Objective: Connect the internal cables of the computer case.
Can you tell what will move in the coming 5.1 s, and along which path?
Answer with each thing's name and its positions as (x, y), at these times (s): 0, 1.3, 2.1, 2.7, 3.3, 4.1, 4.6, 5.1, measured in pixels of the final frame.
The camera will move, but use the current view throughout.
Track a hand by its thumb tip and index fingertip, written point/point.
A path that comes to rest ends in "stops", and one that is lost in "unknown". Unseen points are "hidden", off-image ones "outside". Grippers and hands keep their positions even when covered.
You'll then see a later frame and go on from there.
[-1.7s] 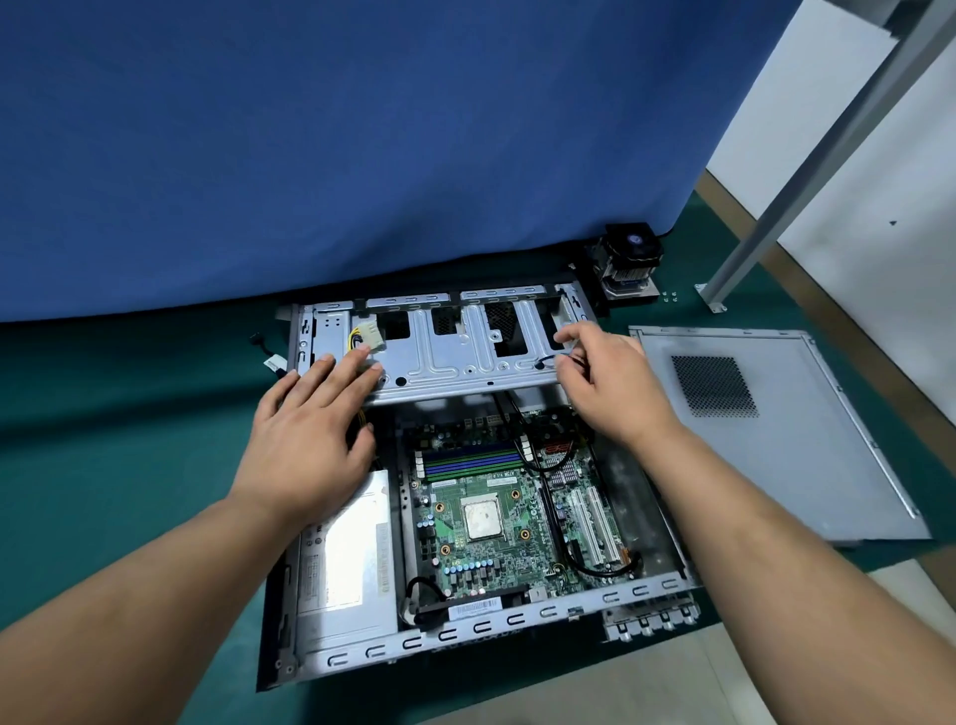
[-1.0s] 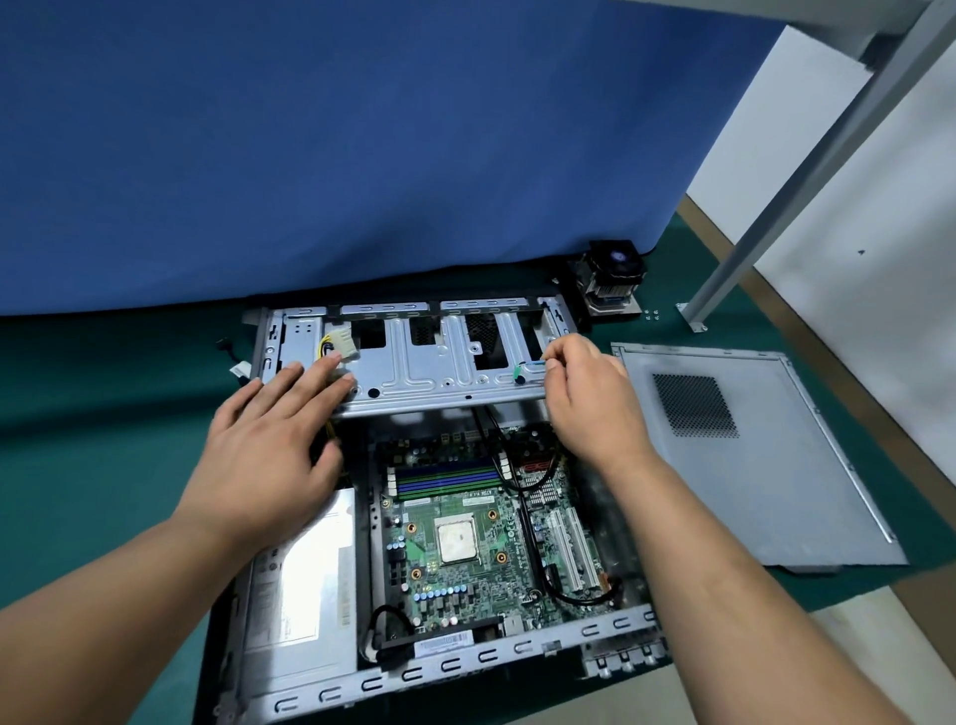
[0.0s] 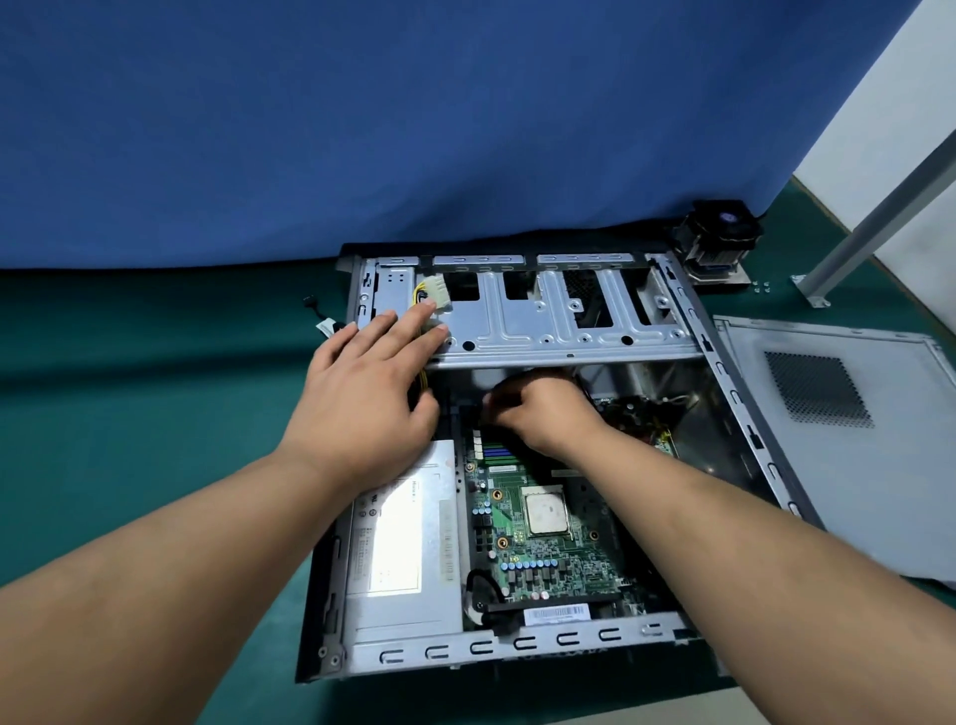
right hand: (487, 414)/(482, 406) (476, 418)/(472, 419) (474, 414)/(471, 419) (511, 433)/(476, 427) (524, 453)/(481, 417) (480, 445)/(483, 445) (604, 452)/(607, 453) (611, 443)/(613, 431)

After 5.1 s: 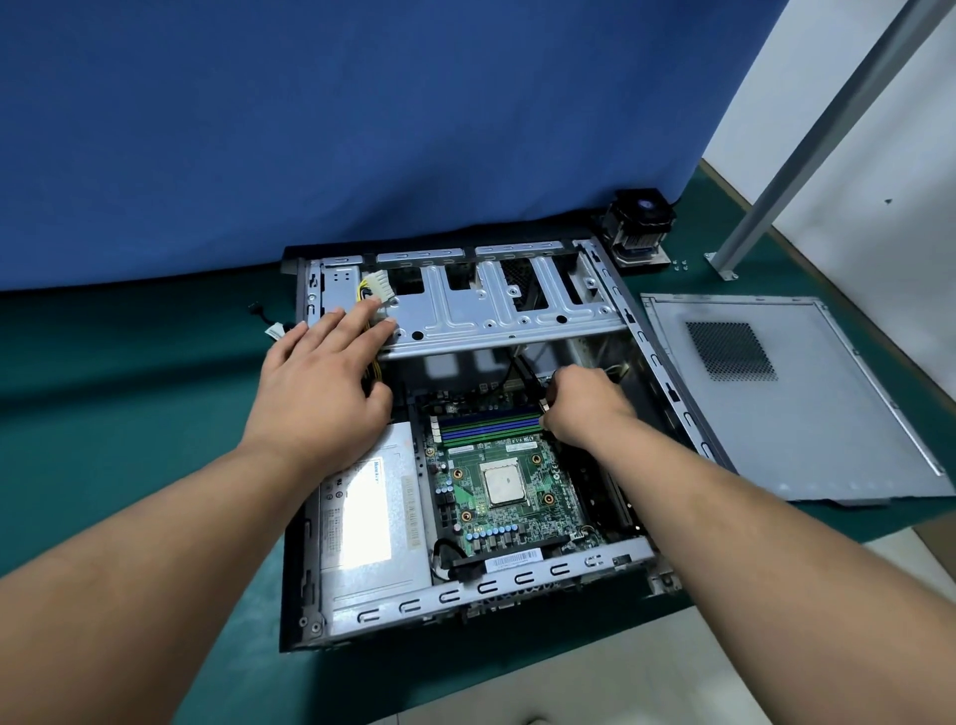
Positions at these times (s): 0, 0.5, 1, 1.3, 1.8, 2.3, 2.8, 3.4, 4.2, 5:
yellow-black power cable with large white connector: (369, 288) (369, 288) (369, 288) (369, 288) (369, 288) (369, 288) (369, 288) (369, 288) (408, 330) (340, 315)
thin yellow-black power cable with small white connector: hidden hidden hidden hidden hidden hidden hidden (359, 334) (360, 360) (413, 340)
left hand: (379, 377)/(390, 317) (380, 379)/(390, 317) (379, 380)/(390, 318) (376, 382)/(388, 312) (374, 363)/(358, 312) (357, 356)/(344, 362) (367, 327)/(370, 324) (363, 337)/(363, 311) (360, 361)/(368, 334) (370, 361)/(387, 348)
right hand: (557, 415)/(558, 404) (569, 419)/(551, 414) (570, 424)/(557, 422) (561, 430)/(554, 424) (584, 368)/(572, 317) (585, 373)/(573, 319) (585, 371)/(573, 316) (586, 367)/(573, 316) (433, 321)/(401, 314) (407, 355)/(399, 330)

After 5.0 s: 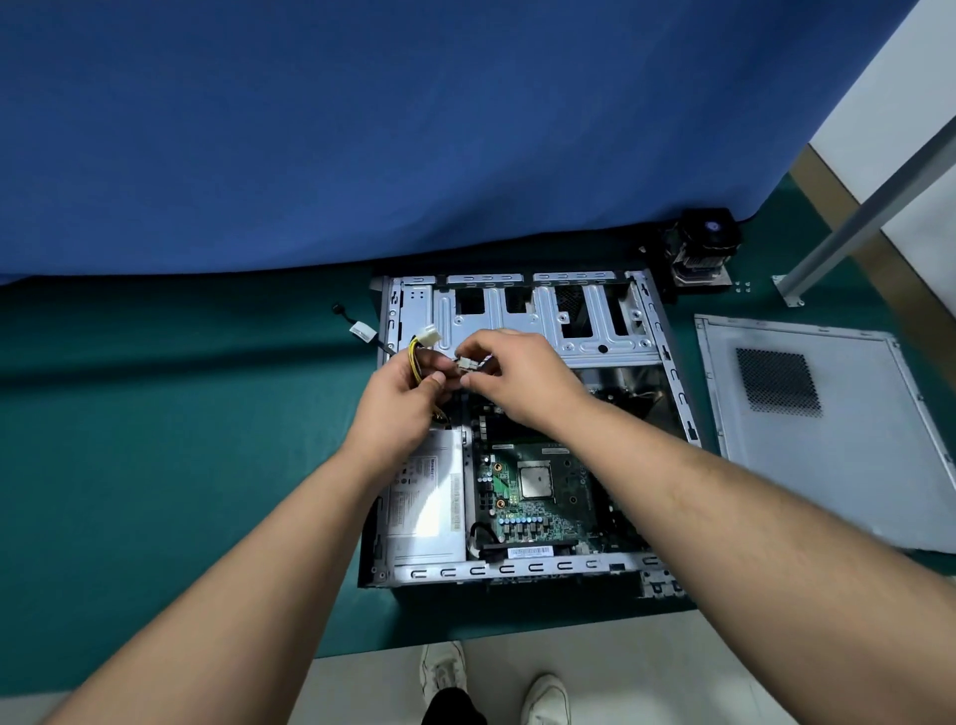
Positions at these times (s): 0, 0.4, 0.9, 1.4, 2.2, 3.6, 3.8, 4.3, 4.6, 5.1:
yellow-black power cable with large white connector: (415, 354) (399, 350) (451, 354) (480, 362) (480, 362) (478, 357) (478, 357) (478, 357) (480, 355) (489, 370)
thin yellow-black power cable with small white connector: (469, 365) (501, 375) (521, 426) (526, 428) (525, 417) (517, 412) (517, 415) (519, 415) (517, 415) (516, 425)
left hand: (434, 379)/(448, 372) (411, 367)/(427, 357) (459, 372)/(454, 358) (465, 375)/(464, 353) (460, 371)/(457, 350) (457, 367)/(454, 342) (458, 367)/(453, 342) (458, 366)/(454, 346) (459, 368)/(455, 347) (477, 383)/(475, 354)
right hand: (463, 376)/(459, 353) (534, 348)/(539, 346) (562, 407)/(562, 403) (560, 409)/(559, 405) (560, 398)/(549, 385) (543, 391)/(526, 380) (544, 394)/(523, 381) (542, 398)/(525, 379) (542, 396)/(523, 383) (536, 409)/(540, 401)

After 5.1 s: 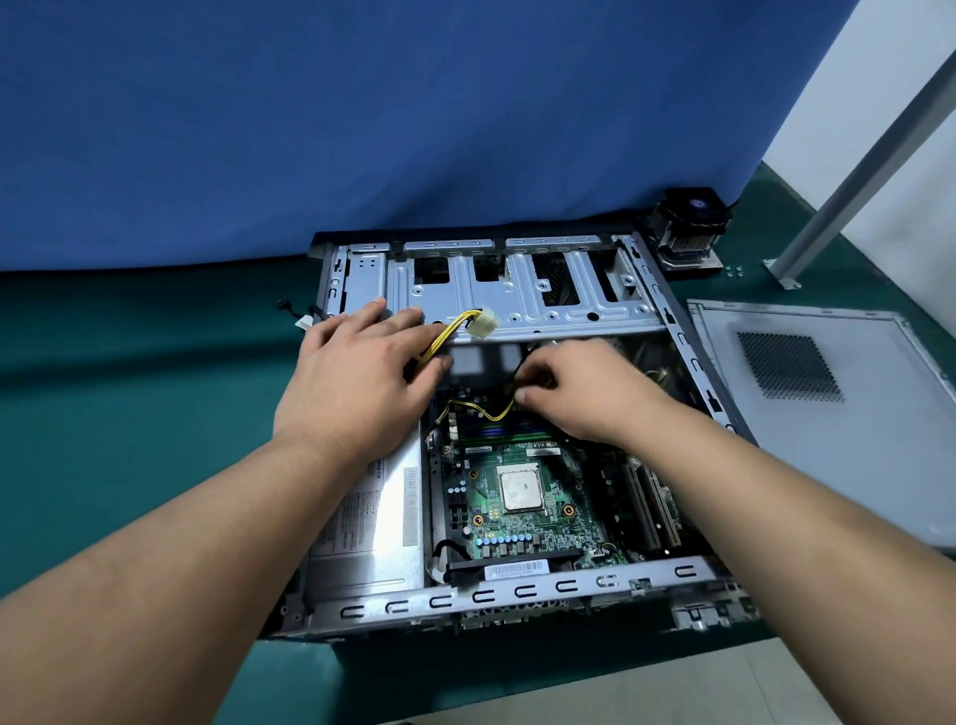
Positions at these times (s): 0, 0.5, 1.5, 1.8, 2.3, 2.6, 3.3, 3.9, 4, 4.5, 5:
yellow-black power cable with large white connector: (454, 327) (478, 335) (505, 403) (506, 404) (506, 406) (506, 409) (504, 419) (517, 404) stops
left hand: (441, 353)/(438, 322) (461, 352)/(452, 323) (454, 347)/(453, 318) (453, 348)/(454, 319) (449, 348)/(450, 321) (449, 349)/(450, 320) (445, 351)/(449, 322) (442, 351)/(447, 325) (440, 352)/(443, 326) (377, 314)/(368, 288) (316, 308)/(313, 331)
right hand: (519, 393)/(523, 385) (510, 330)/(504, 327) (563, 386)/(540, 375) (562, 385)/(536, 373) (560, 390)/(548, 382) (576, 399)/(557, 392) (579, 425)/(548, 393) (613, 422)/(609, 420) (618, 418)/(618, 422) (625, 410)/(643, 430) (623, 406)/(643, 430)

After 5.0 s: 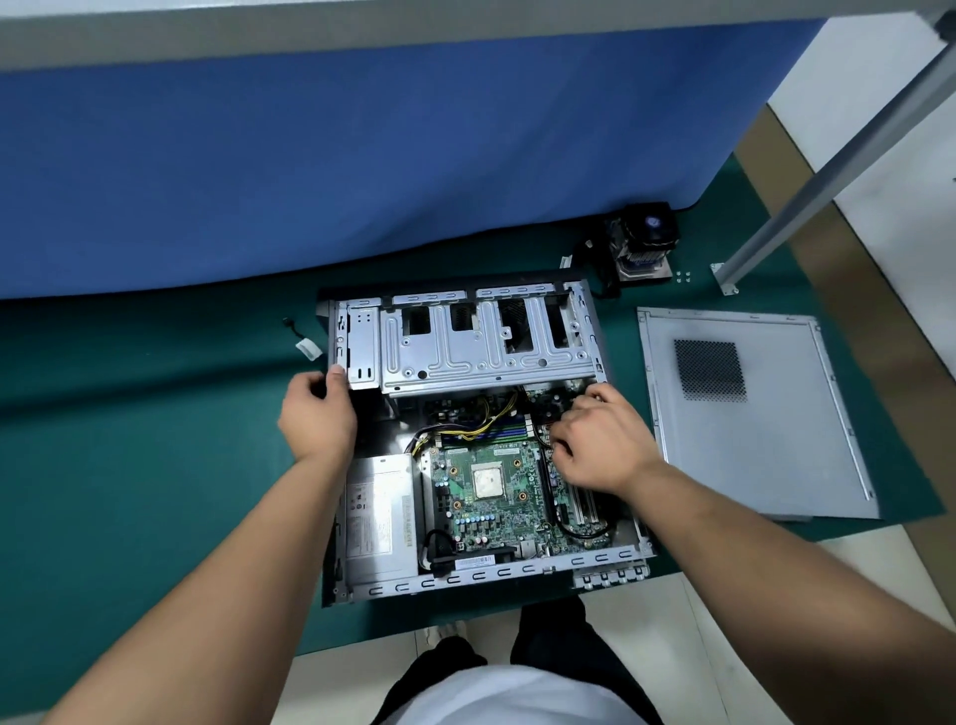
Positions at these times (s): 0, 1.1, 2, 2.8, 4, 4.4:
black cable with white label: (309, 348) (456, 317) (523, 329) (499, 300) (480, 325) (499, 363)
left hand: (328, 370)/(326, 380) (442, 440)/(441, 425) (344, 376)/(364, 353) (350, 347)/(354, 330) (542, 386)/(542, 381) (543, 432)/(542, 431)
right hand: (556, 440)/(572, 451) (483, 335)/(479, 341) (584, 326)/(583, 323) (570, 341)/(566, 320) (547, 386)/(543, 386) (520, 350)/(509, 309)

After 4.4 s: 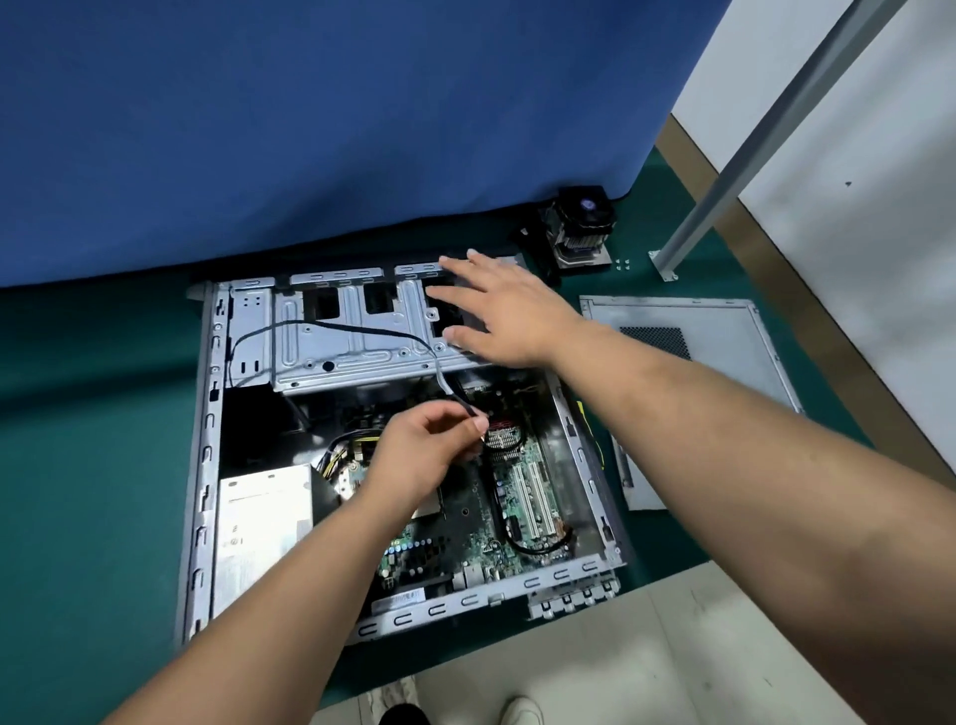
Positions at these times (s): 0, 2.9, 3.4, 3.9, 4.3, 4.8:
black cable with white label: (430, 356) hidden hidden (443, 360) (439, 382) (439, 382)
right hand: (449, 330)/(435, 286) (443, 332)/(438, 303) stops

